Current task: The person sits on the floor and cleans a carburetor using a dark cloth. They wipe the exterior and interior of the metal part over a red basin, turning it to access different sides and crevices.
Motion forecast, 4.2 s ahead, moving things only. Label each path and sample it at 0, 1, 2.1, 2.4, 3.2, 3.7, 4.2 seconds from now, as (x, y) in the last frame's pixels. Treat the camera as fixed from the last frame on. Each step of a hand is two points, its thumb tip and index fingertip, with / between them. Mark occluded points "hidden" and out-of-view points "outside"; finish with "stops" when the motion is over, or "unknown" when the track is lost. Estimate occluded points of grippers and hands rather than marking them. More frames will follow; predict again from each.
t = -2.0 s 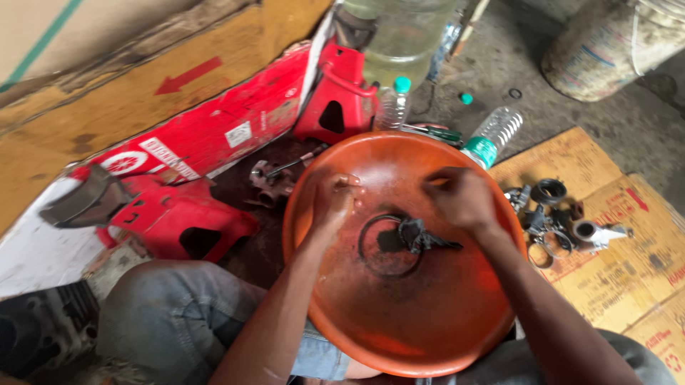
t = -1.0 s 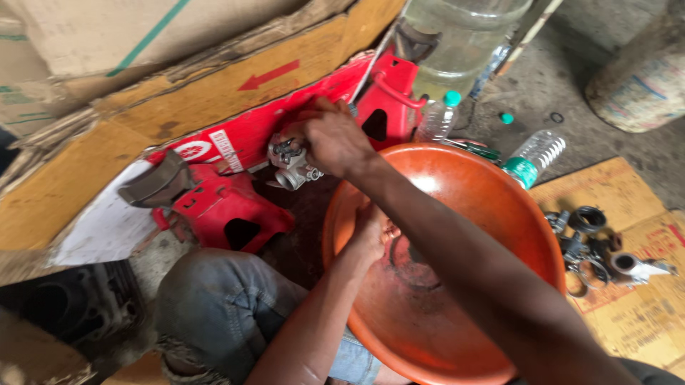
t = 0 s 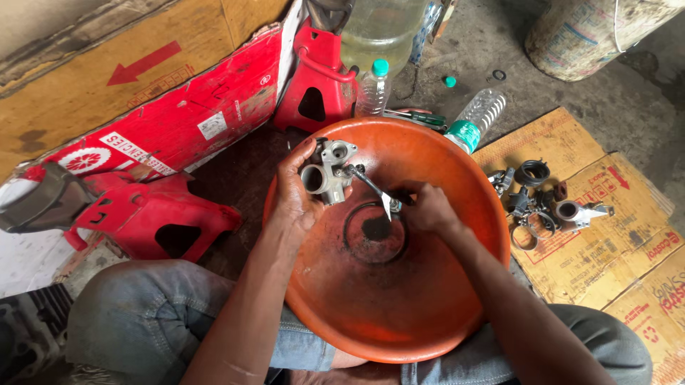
metal carburetor with cable: (330, 171) (330, 171) (340, 184) (359, 202) (372, 202) (368, 205) (345, 197)
dark cloth: (402, 199) (402, 199) (403, 224) (426, 199) (337, 165) (322, 173) (381, 171)
red plastic basin: (385, 238) (398, 265) (391, 265) stops
left hand: (307, 142)/(326, 141) (309, 134)/(334, 147) (326, 148)/(347, 165) (356, 168)/(365, 184) (364, 158)/(388, 177) (356, 152)/(382, 172) (336, 144)/(363, 171)
right hand: (398, 206)/(396, 190) (429, 190)/(422, 156) (411, 232)/(400, 222) (419, 175)/(417, 179) (351, 110)/(361, 137) (339, 100)/(341, 133) (381, 142)/(387, 152)

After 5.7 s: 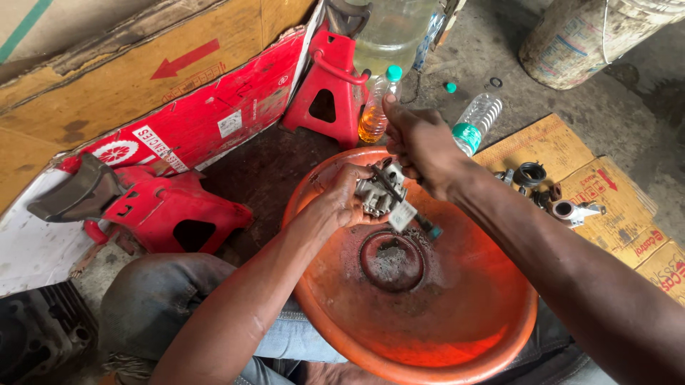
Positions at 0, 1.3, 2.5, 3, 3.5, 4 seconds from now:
metal carburetor with cable: (380, 189) (374, 185) (383, 195) (386, 195) (393, 205) (380, 190)
dark cloth: hidden (432, 155) (430, 156) (411, 176) (407, 186) (419, 186)
left hand: (378, 166)/(391, 180) (360, 148)/(386, 169) (367, 159)/(386, 179) (373, 178)/(390, 178) (388, 166)/(400, 183) (367, 152)/(393, 171)
right hand: (387, 98)/(396, 136) (416, 160)/(419, 150) (418, 123)/(425, 141) (380, 91)/(394, 138) (371, 111)/(385, 148) (412, 195)/(409, 175)

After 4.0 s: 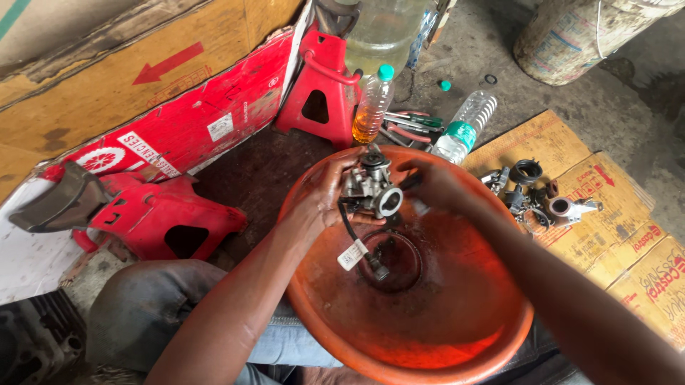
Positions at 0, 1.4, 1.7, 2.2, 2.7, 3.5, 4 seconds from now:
metal carburetor with cable: (370, 187) (373, 193) (378, 194) (377, 194) (380, 203) (373, 192) (373, 189)
dark cloth: (411, 182) hidden hidden hidden hidden (432, 228) hidden
left hand: (356, 148)/(383, 167) (367, 151)/(378, 174) (376, 162)/(385, 171) (374, 160)/(392, 170) (377, 166)/(387, 178) (358, 160)/(371, 174) (362, 155)/(383, 171)
right hand: (404, 191)/(401, 171) (380, 90)/(389, 131) (350, 83)/(362, 123) (356, 76)/(369, 120) (384, 110)/(387, 132) (426, 227)/(415, 212) (410, 109)/(418, 139)

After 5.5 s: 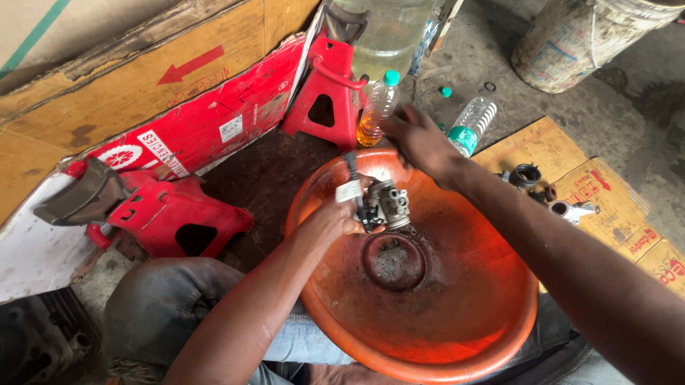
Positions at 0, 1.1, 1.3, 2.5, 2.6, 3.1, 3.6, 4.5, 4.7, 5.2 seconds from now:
metal carburetor with cable: (385, 205) (398, 234) (408, 235) (417, 232) (415, 229) (415, 244) (421, 236) (397, 223) (398, 224) (406, 227)
dark cloth: hidden (402, 195) (418, 190) (416, 182) (424, 179) (407, 191) (425, 185) hidden hidden (434, 183)
left hand: (378, 176)/(394, 187) (400, 212)/(399, 219) (409, 217)/(405, 214) (421, 204)/(419, 189) (420, 199)/(418, 189) (410, 210)/(417, 207) (421, 206)/(420, 202) (374, 172)/(380, 185) (379, 190)/(382, 182) (392, 172)/(402, 185)
right hand: (385, 123)/(392, 134) (403, 181)/(402, 161) (416, 164)/(413, 157) (427, 179)/(428, 168) (438, 171)/(438, 161) (411, 180)/(403, 174) (412, 183)/(411, 186) (417, 215)/(401, 185) (410, 233)/(400, 221) (439, 183)/(437, 177)

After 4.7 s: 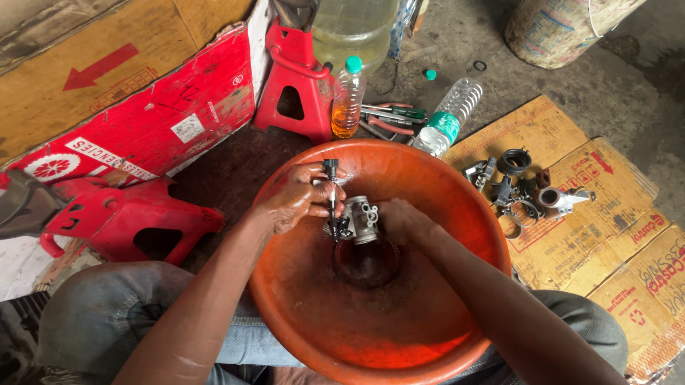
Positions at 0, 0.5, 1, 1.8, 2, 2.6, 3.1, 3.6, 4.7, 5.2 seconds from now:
metal carburetor with cable: (358, 220) (364, 224) (370, 224) (365, 231) (364, 230) (363, 233) (360, 232) (364, 231) (378, 238) (377, 233)
dark cloth: hidden (392, 176) (380, 175) (380, 192) (369, 194) (365, 188) (361, 186) (372, 192) hidden (378, 192)
left hand: (335, 186)/(342, 177) (346, 166)/(360, 179) (359, 170)/(376, 178) (357, 168)/(378, 184) (345, 160)/(368, 178) (353, 168)/(365, 183) (344, 166)/(364, 181) (358, 198)/(367, 194) (356, 175)/(362, 181) (366, 175)/(370, 181)
right hand: (381, 228)/(371, 216) (397, 176)/(396, 170) (368, 177)/(376, 166) (371, 189)/(372, 175) (371, 206)/(357, 182) (365, 213)/(355, 195) (374, 215)/(353, 191) (367, 203)/(364, 180) (360, 194)/(362, 169) (360, 198)/(361, 154)

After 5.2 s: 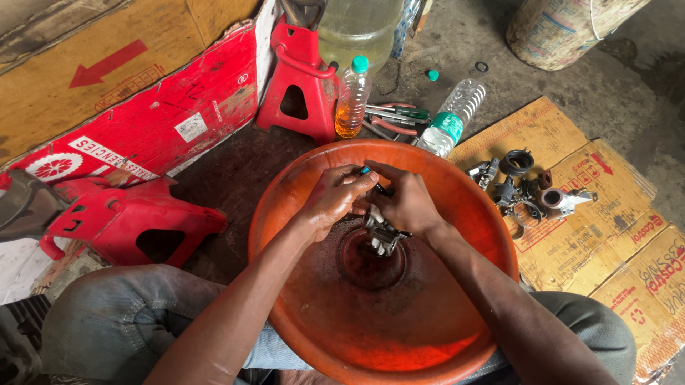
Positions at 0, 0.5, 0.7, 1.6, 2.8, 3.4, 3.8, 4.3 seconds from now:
metal carburetor with cable: (383, 233) (383, 231) (373, 227) (368, 223) (358, 214) (363, 220) (365, 224) (365, 215)
dark cloth: (383, 192) (385, 186) (387, 199) hidden (374, 205) (376, 199) (378, 200) (378, 204)
left hand: (373, 176)/(376, 181) (368, 174)/(372, 177) (349, 162)/(356, 168) (358, 178)/(357, 181) (357, 238)/(351, 173) (363, 243)/(365, 174) (365, 246)/(368, 171) (366, 239)/(366, 168)
right hand: (366, 198)/(367, 154) (362, 198)/(360, 174) (385, 212)/(375, 171) (391, 221)/(387, 214) (385, 225)/(375, 200) (375, 208)/(374, 195) (377, 204)/(375, 189) (378, 197)/(382, 187)

